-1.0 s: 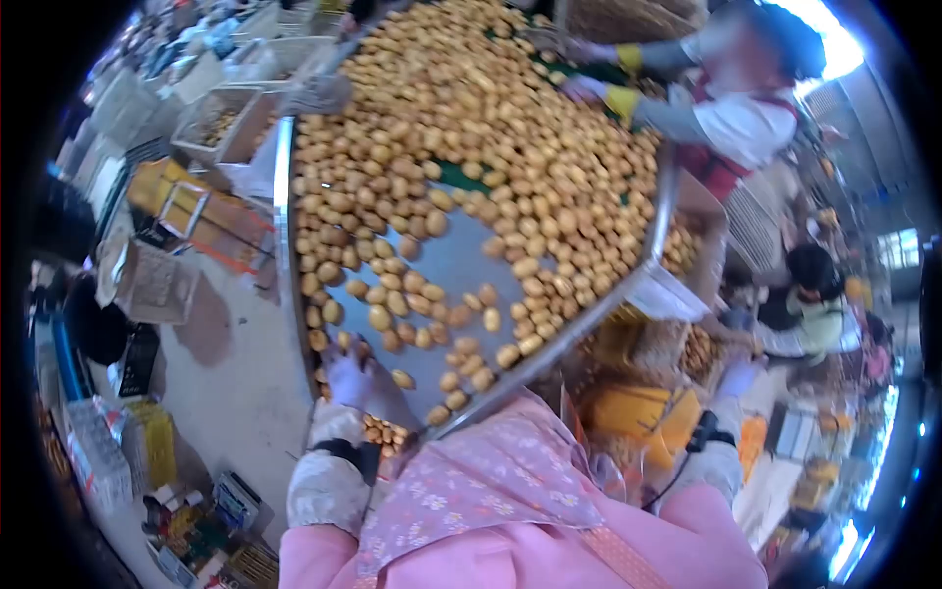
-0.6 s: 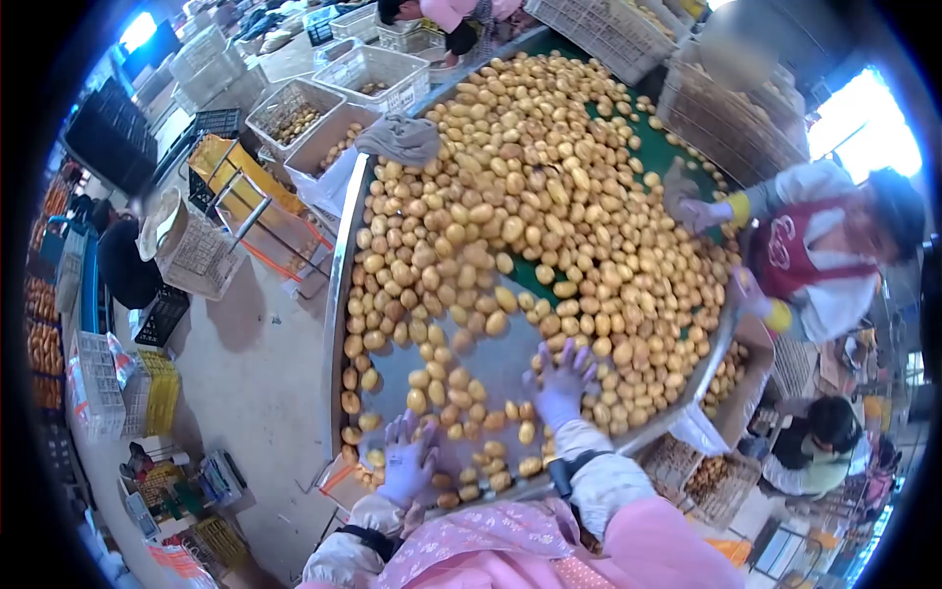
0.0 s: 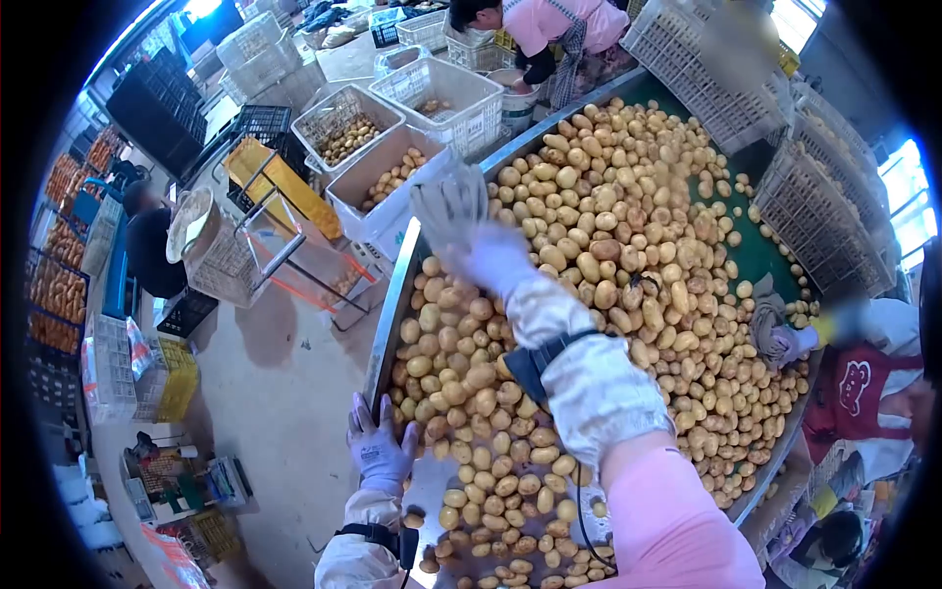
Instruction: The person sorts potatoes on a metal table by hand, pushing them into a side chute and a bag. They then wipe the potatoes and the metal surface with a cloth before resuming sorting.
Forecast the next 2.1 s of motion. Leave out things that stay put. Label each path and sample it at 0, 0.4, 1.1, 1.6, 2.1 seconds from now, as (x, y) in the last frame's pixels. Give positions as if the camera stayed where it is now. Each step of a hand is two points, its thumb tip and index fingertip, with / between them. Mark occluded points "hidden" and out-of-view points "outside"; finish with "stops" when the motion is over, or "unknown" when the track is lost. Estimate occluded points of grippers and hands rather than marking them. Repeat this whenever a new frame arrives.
gray cloth: (450, 209) (508, 494) outside outside (490, 546)
left hand: (414, 428)/(385, 398) (413, 464)/(391, 432) outside outside outside
right hand: (455, 260)/(464, 239) (526, 545)/(530, 528) outside (612, 560)/(612, 541) (668, 566)/(673, 545)

